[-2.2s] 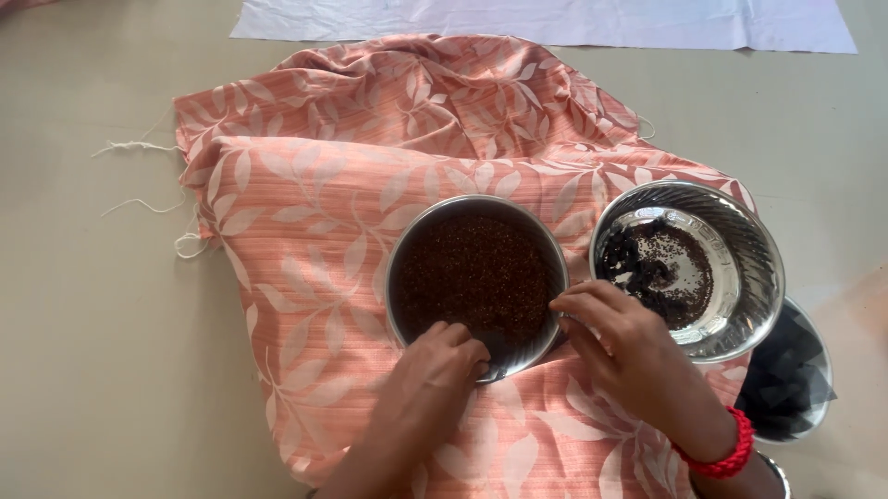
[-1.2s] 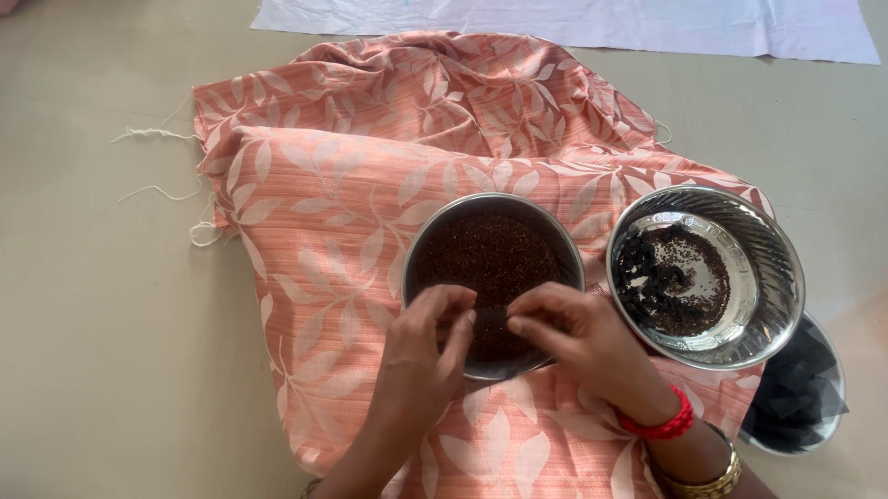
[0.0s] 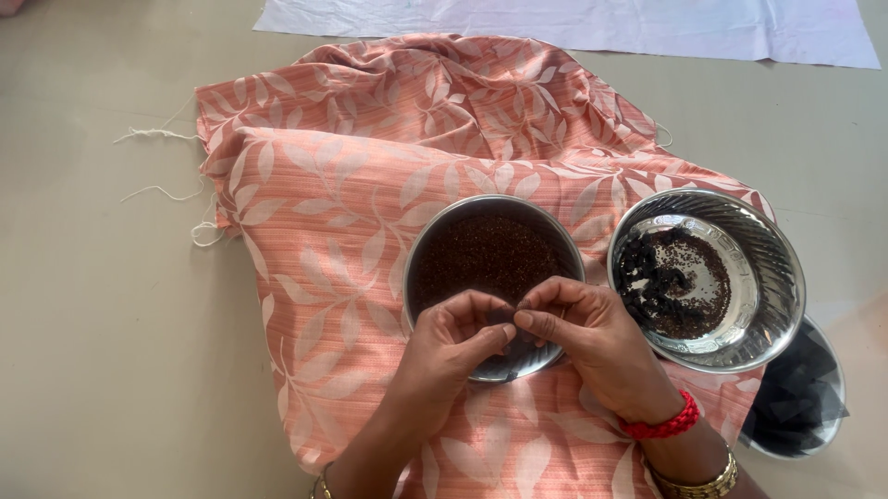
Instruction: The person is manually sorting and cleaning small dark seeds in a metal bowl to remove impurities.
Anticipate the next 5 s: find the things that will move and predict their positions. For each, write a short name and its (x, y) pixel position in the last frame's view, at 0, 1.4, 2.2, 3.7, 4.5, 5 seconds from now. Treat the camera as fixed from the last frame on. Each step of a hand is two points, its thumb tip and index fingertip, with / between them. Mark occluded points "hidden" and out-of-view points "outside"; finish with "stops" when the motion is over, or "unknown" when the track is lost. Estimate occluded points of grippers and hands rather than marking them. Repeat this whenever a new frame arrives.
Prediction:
small black mesh piece: (511, 337) (489, 315) (502, 328) (502, 325) (505, 322) (512, 325)
left hand: (509, 328)/(511, 316) (467, 301)/(479, 289) (493, 315)/(510, 308) (495, 314)/(512, 300) (490, 312)/(509, 306) (494, 321)/(515, 317)
right hand: (528, 316)/(524, 316) (525, 313)/(515, 297) (518, 318)/(505, 304) (511, 329)/(513, 309) (528, 340)/(519, 320) (533, 331)/(529, 322)

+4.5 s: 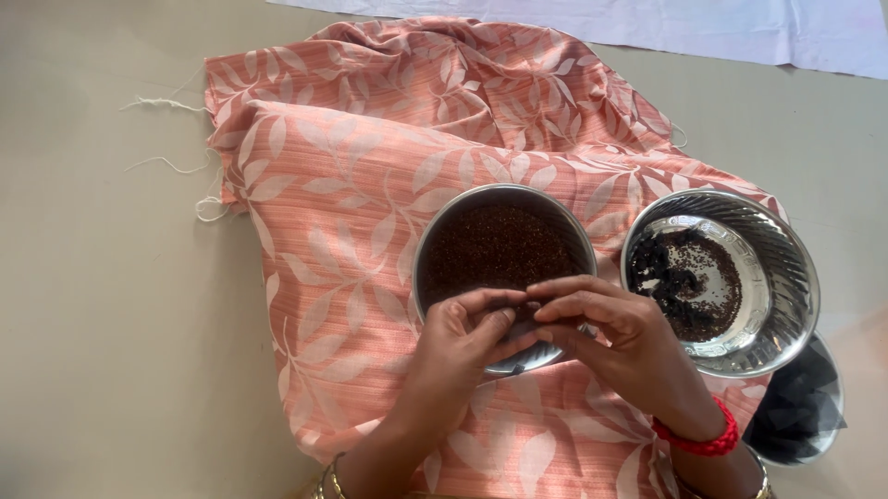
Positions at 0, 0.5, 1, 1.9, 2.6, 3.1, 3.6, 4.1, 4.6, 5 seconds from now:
small black mesh piece: (526, 317) (532, 320) (531, 323) (532, 322) (546, 327) (533, 333) (528, 336) (553, 342) (531, 341) (549, 346)
left hand: (511, 306)/(530, 301) (515, 315)/(535, 313) (522, 327)/(525, 317) (530, 331)/(527, 284) (534, 330)/(539, 310) (529, 328)/(534, 319) (520, 336)/(524, 328) (545, 365)/(549, 350) (525, 345)/(521, 340) (538, 358)/(534, 352)
right hand: (549, 336)/(541, 316) (552, 328)/(549, 318) (551, 333)/(544, 292) (554, 329)/(538, 316) (560, 333)/(548, 322) (549, 336)/(539, 325) (539, 344)/(535, 324) (559, 324)/(557, 320) (546, 348)/(540, 320) (556, 333)/(546, 319)

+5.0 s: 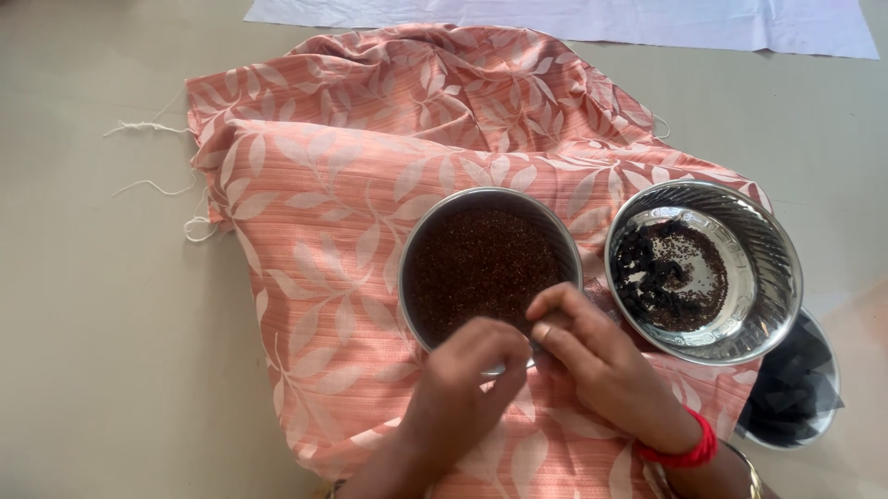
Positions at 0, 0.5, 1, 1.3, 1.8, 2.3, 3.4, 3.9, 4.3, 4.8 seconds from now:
small black mesh piece: (534, 347) (543, 345) (517, 344) (543, 345) (516, 334) hidden hidden hidden hidden hidden
small black mesh piece: hidden hidden hidden hidden hidden hidden hidden hidden (513, 367) (547, 335)
left hand: (523, 359)/(518, 353) (527, 359)/(526, 355) (511, 344)/(501, 329) (539, 385)/(536, 372) (514, 334)/(505, 318) (500, 370)/(512, 332) (487, 378)/(488, 351) (513, 366)/(507, 369) (501, 372)/(493, 368) (504, 389)/(492, 376)
right hand: (542, 332)/(532, 320) (553, 332)/(545, 317) (532, 368)/(514, 316) (544, 347)/(532, 325) (537, 350)/(517, 303) (653, 269)/(658, 240) (581, 318)/(579, 299) (572, 308)/(568, 276) (536, 385)/(518, 354) (580, 321)/(563, 320)

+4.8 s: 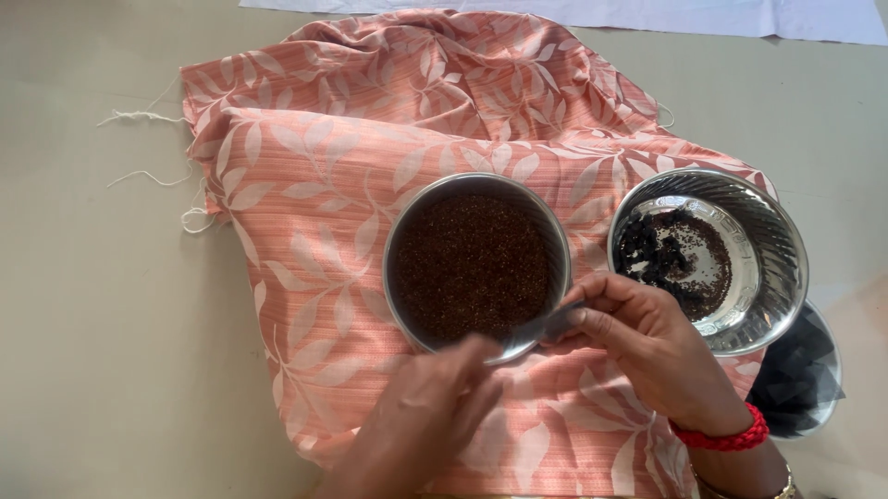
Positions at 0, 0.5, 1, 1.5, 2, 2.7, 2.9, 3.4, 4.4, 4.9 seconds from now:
small black mesh piece: (545, 327) (517, 320) (516, 314) (523, 322) (510, 315) (481, 298) (481, 297) (501, 308) (499, 318) (505, 313)
left hand: (501, 382)/(490, 369) (497, 311)/(500, 302) (513, 318)/(513, 294) (502, 313)/(508, 311) (493, 305)/(497, 293) (454, 286)/(468, 275) (457, 287)/(473, 276) (475, 293)/(492, 284) (487, 298)/(506, 291) (482, 294)/(503, 288)
right hand: (578, 313)/(562, 312) (552, 333)/(543, 314) (543, 325)/(527, 301) (556, 305)/(545, 298) (541, 311)/(528, 295) (514, 294)/(493, 273) (518, 299)/(501, 284) (538, 292)/(523, 282) (520, 308)/(505, 292) (542, 294)/(528, 281)

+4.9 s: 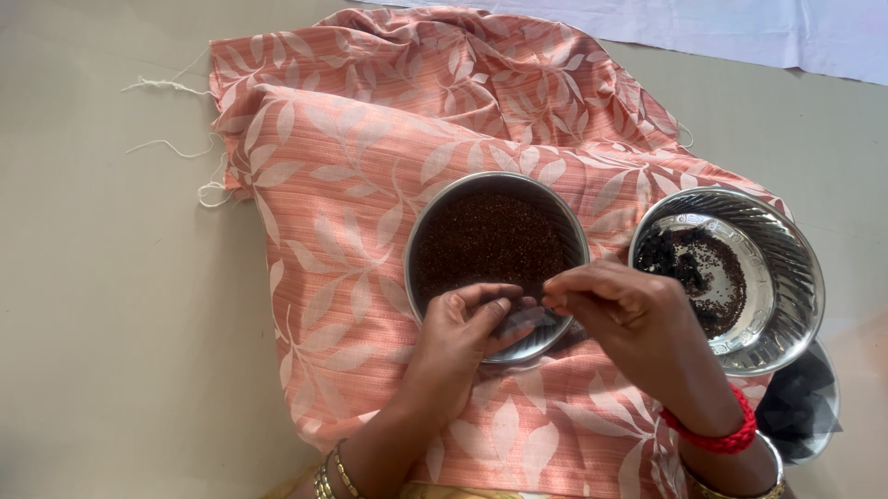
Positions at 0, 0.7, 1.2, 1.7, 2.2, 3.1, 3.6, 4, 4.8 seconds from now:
small black mesh piece: (524, 317) (523, 322) (517, 320) (513, 316) (519, 318) (533, 318) (526, 321) (529, 320) (543, 329)
left hand: (503, 297)/(523, 293) (500, 300)/(519, 297) (496, 302)/(516, 298) (490, 299)/(510, 294) (497, 299)/(519, 296) (530, 331)/(533, 316) (512, 323)/(514, 312) (520, 326)/(516, 308) (528, 326)/(522, 302)
right hand: (565, 302)/(552, 288) (538, 340)/(522, 304) (554, 307)/(536, 284) (543, 293)/(540, 287) (544, 309)/(538, 292) (550, 325)/(543, 312) (546, 329)/(541, 314) (533, 337)/(524, 297) (553, 329)/(544, 317)

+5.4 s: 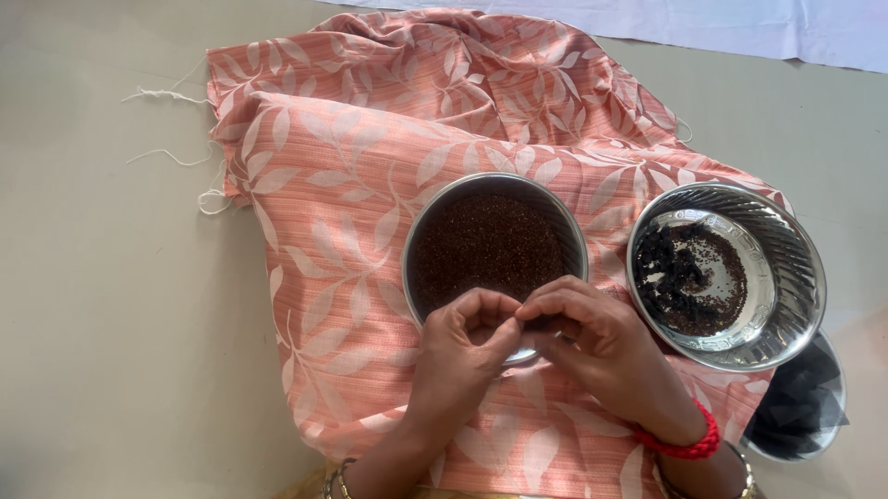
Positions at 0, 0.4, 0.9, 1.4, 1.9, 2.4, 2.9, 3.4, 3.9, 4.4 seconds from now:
small black mesh piece: (536, 326) (535, 330) (523, 335) (546, 340) (529, 333) (536, 329) (546, 340) (532, 341) (535, 328) (559, 340)
left hand: (519, 322)/(524, 318) (532, 331)/(534, 320) (517, 334)/(517, 325) (543, 359)/(540, 350) (517, 339)/(516, 332) (522, 330)/(501, 299) (546, 349)/(538, 331) (531, 350)/(519, 330) (514, 334)/(497, 306) (553, 365)/(551, 354)
right hand: (533, 345)/(521, 318) (552, 320)/(539, 313) (538, 345)/(532, 324) (552, 328)/(543, 321) (537, 335)/(523, 307) (541, 344)/(537, 293) (554, 335)/(537, 313) (540, 367)/(535, 317) (544, 341)/(553, 281) (564, 334)/(547, 303)

